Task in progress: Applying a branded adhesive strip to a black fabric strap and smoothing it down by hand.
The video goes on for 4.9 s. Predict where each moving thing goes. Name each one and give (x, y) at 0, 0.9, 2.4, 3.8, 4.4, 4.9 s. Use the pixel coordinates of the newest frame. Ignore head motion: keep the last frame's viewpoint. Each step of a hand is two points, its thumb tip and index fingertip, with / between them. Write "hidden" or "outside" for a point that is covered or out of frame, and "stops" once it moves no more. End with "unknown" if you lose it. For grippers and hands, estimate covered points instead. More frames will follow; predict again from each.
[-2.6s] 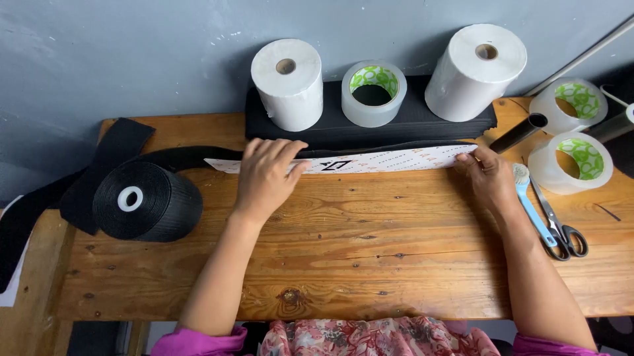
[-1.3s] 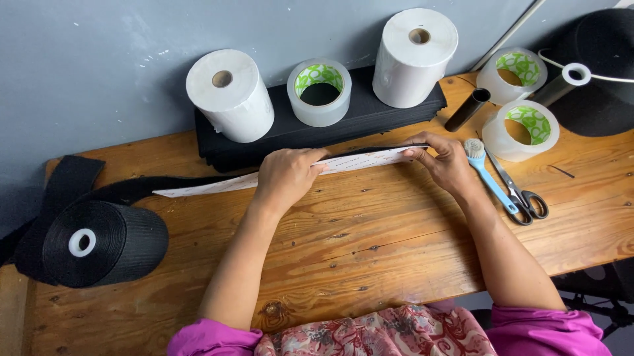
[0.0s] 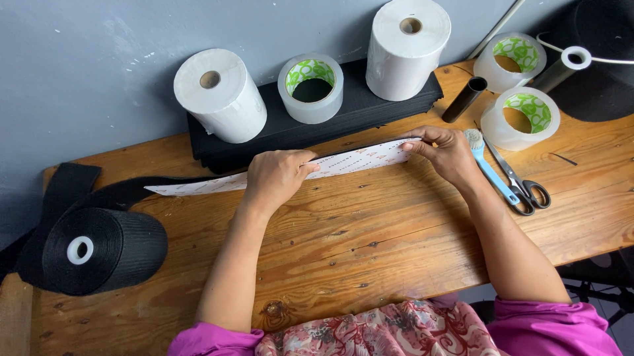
white branded adhesive strip: (323, 166) (324, 166) (297, 167) (304, 171) (308, 167) (312, 167)
black fabric strap: (325, 155) (326, 153) (139, 194) (253, 164) (135, 195) (255, 162)
left hand: (315, 167)/(311, 165) (314, 166)/(314, 160) (281, 162)/(281, 151) (236, 172)/(236, 168) (214, 173)/(214, 164) (203, 178)/(202, 168)
right hand: (401, 145)/(398, 135) (402, 144)/(399, 135) (343, 150)/(342, 148) (317, 157)/(308, 155) (322, 162)/(316, 148) (320, 155)/(320, 155)

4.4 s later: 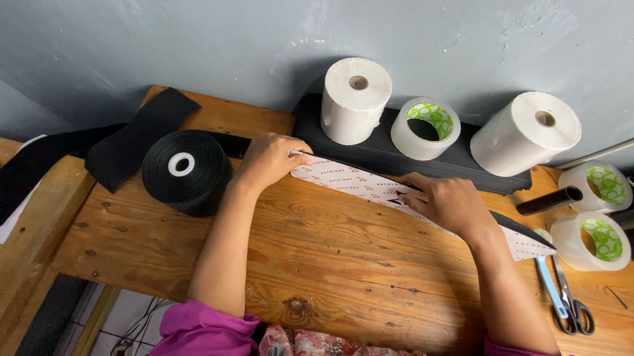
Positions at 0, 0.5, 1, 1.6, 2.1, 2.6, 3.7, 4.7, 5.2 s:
white branded adhesive strip: (394, 195) (398, 197) (398, 197) (400, 197) (402, 196) (401, 197) (387, 191) (371, 185) (368, 183)
black fabric strap: (238, 146) (349, 168) (288, 158) (347, 166) (348, 165) (346, 167) (362, 172) (363, 168) (365, 166)
left hand: (309, 160)/(312, 153) (300, 160)/(301, 152) (301, 160)/(301, 151) (304, 159)/(301, 151) (304, 159)/(300, 151) (301, 163)/(306, 153) (337, 179)/(334, 173) (323, 172)/(318, 163) (321, 168)/(317, 160)
right hand: (409, 197)/(406, 182) (408, 190)/(406, 189) (407, 187)/(405, 185) (408, 188)/(405, 186) (407, 189)/(404, 186) (405, 185)/(408, 192) (412, 191)/(421, 195) (445, 190)/(448, 193) (457, 196)/(457, 202)

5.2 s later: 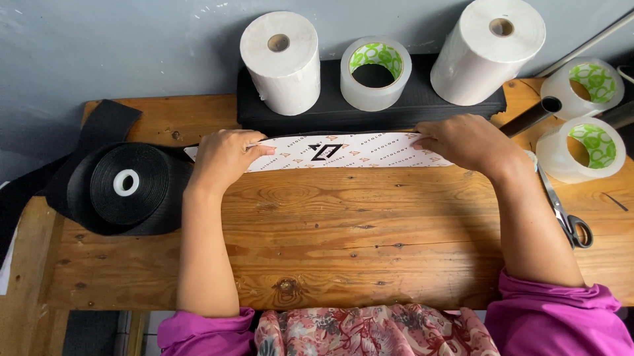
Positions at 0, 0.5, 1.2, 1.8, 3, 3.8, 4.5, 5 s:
white branded adhesive strip: (325, 151) (325, 152) (326, 152) (326, 152) (339, 153) (321, 154) (312, 156) (311, 156)
black fabric strap: (317, 133) (316, 134) (316, 135) (318, 135) (231, 143) (228, 133) stops
left hand: (272, 149)/(267, 140) (273, 148)/(266, 141) (273, 149)/(267, 144) (274, 150)/(267, 143) (343, 159)/(342, 139) (322, 152)/(313, 143) (314, 153)/(306, 144) (314, 152)/(306, 145)
right hand: (421, 142)/(424, 146) (420, 143)/(420, 146) (422, 142)/(416, 138) (422, 143)/(416, 139) (402, 150)/(401, 149) (416, 154)/(413, 150) (412, 152)/(410, 147) (416, 156)/(413, 153)

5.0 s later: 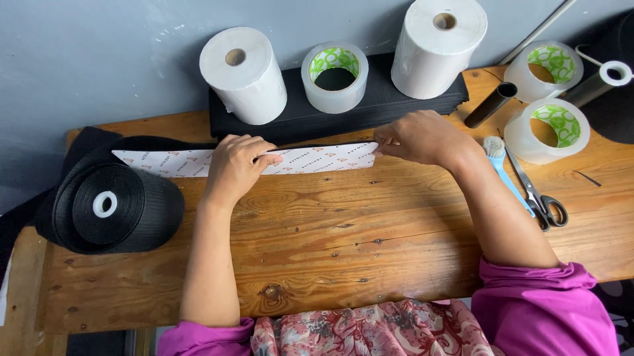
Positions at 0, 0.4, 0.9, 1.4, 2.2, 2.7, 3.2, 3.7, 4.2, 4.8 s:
white branded adhesive strip: (281, 161) (285, 161) (287, 162) (290, 162) (298, 166) (294, 157) (317, 160) (340, 153) (330, 155) (327, 160)
black fabric strap: (193, 145) (197, 144) (204, 142) (207, 142) (198, 152) (177, 156) (198, 158) (168, 165) (276, 147) (220, 158)
left hand: (283, 157)/(276, 151) (284, 158)/(277, 151) (284, 159)/(278, 152) (285, 159)/(278, 155) (303, 160)/(296, 152) (264, 153)/(257, 151) (290, 162)/(288, 156) (244, 157)/(241, 150) (227, 160)/(225, 154) (194, 185)/(165, 143)
right hand: (382, 152)/(380, 149) (377, 153)/(378, 150) (376, 155)/(377, 151) (376, 153)/(378, 149) (359, 150)/(361, 147) (380, 141)/(401, 144) (351, 153)/(359, 153) (371, 140)/(386, 148) (356, 144)/(370, 149) (346, 152)/(365, 151)

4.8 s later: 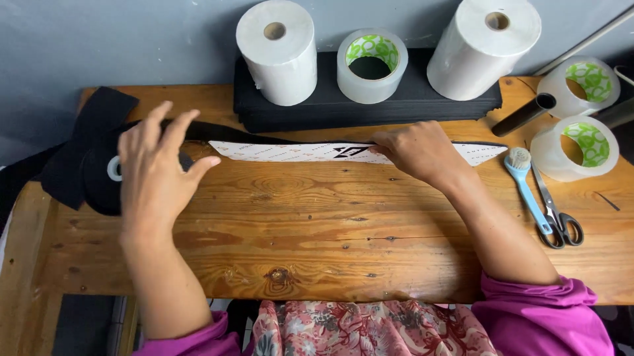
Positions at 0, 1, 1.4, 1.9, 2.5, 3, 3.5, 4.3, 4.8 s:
white branded adhesive strip: (351, 152) (372, 159) (383, 162) (386, 159) (389, 160) (393, 164) (395, 173) hidden hidden
black fabric strap: (243, 136) (255, 134) (263, 131) (266, 125) (266, 123) (280, 129) (294, 140) (334, 179) (333, 184)
roll of black strap: (111, 176) (130, 178) (127, 174) (108, 165) (101, 161) (106, 164) stops
left hand: (216, 161)/(193, 113) (150, 206)/(141, 156) (153, 193)/(134, 144) (128, 195)/(124, 145) (146, 175)/(115, 130) (260, 161)/(256, 99) (263, 150)/(259, 113) (256, 175)/(255, 178) (259, 186)/(257, 189)
right hand: (372, 146)/(390, 147) (393, 152)/(393, 142) (404, 153)/(423, 154) (407, 151)/(421, 152) (410, 152)/(435, 154) (416, 156)/(428, 156) (419, 169)/(420, 160) (422, 203)/(408, 194) (411, 216)/(396, 204)

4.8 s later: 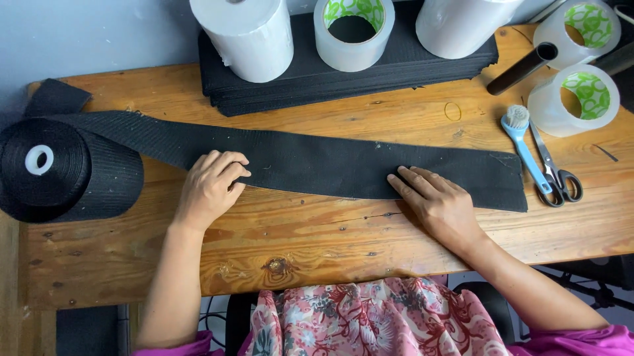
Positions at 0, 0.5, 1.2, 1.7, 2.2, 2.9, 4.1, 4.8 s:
white branded adhesive strip: hidden hidden (374, 173) (373, 168) (358, 164) (331, 166) (307, 158) (305, 158)
black fabric strap: (322, 165) (323, 164) (315, 154) (174, 140) (171, 143) (175, 153) (170, 138) (171, 136)
left hand: (242, 175)/(240, 178) (252, 197)/(249, 176) (246, 149)/(249, 141) (269, 133)/(272, 119) (250, 141)/(263, 122) (338, 205)/(334, 139) (375, 196)/(372, 136) (374, 195)/(372, 134)
right hand: (408, 191)/(391, 180) (394, 190)/(383, 178) (408, 172)/(406, 166) (400, 150)/(401, 144) (378, 152)/(361, 134) (352, 158)/(353, 141) (394, 141)/(391, 130) (440, 128)/(442, 143)

